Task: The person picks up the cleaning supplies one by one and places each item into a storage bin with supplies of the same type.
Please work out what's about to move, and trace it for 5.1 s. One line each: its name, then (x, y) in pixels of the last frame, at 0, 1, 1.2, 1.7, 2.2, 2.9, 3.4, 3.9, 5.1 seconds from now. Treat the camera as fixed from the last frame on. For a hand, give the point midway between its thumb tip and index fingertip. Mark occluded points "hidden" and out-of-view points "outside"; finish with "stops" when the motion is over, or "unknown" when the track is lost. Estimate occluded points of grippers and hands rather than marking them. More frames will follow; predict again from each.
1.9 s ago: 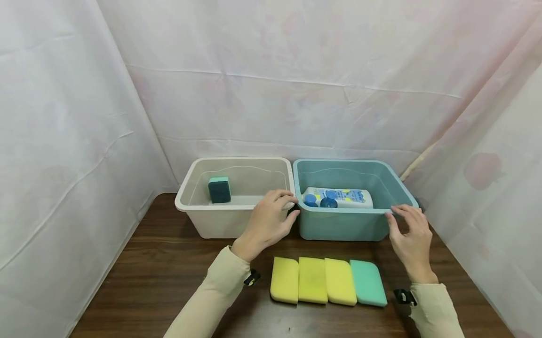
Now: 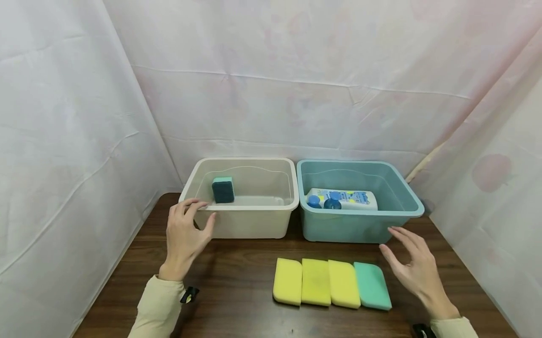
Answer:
mint green sponge: (373, 285) (373, 285) (373, 285) (372, 285) (373, 286) (377, 281) (378, 275) (377, 265) (368, 244)
right hand: (387, 241) (368, 275) (365, 279) (364, 284) (365, 288) (371, 283) (373, 278) (372, 266) (362, 245)

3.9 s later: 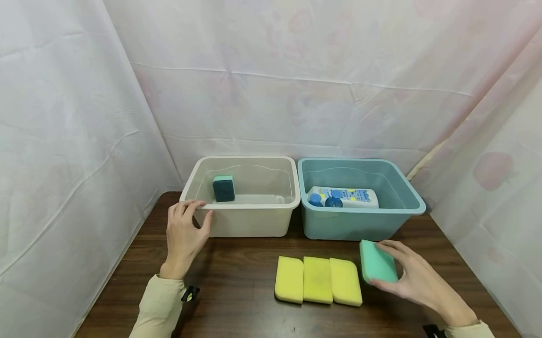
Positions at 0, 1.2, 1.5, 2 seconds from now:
mint green sponge: (379, 263) (369, 242) (364, 235) (352, 225)
right hand: (373, 264) (364, 244) (358, 238) (346, 227)

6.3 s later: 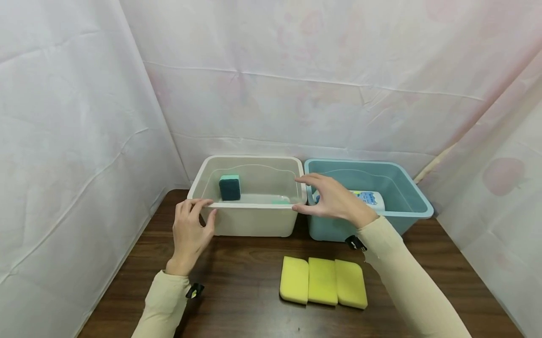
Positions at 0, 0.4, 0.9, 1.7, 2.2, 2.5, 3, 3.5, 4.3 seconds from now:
right hand: (293, 194) (300, 202) (306, 220) (323, 248) (333, 267) (335, 272) (339, 280) stops

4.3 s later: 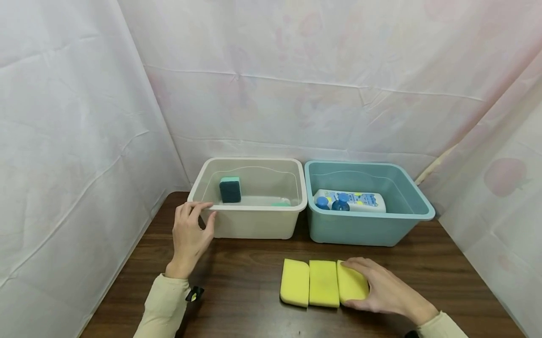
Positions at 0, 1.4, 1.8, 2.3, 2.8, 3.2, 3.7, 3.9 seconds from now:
yellow sponge: (353, 283) (353, 263) (351, 260) (344, 255) (334, 247) (326, 237) (317, 219) (312, 213)
right hand: (343, 285) (345, 263) (344, 261) (336, 256) (325, 248) (318, 237) (308, 217) (305, 210)

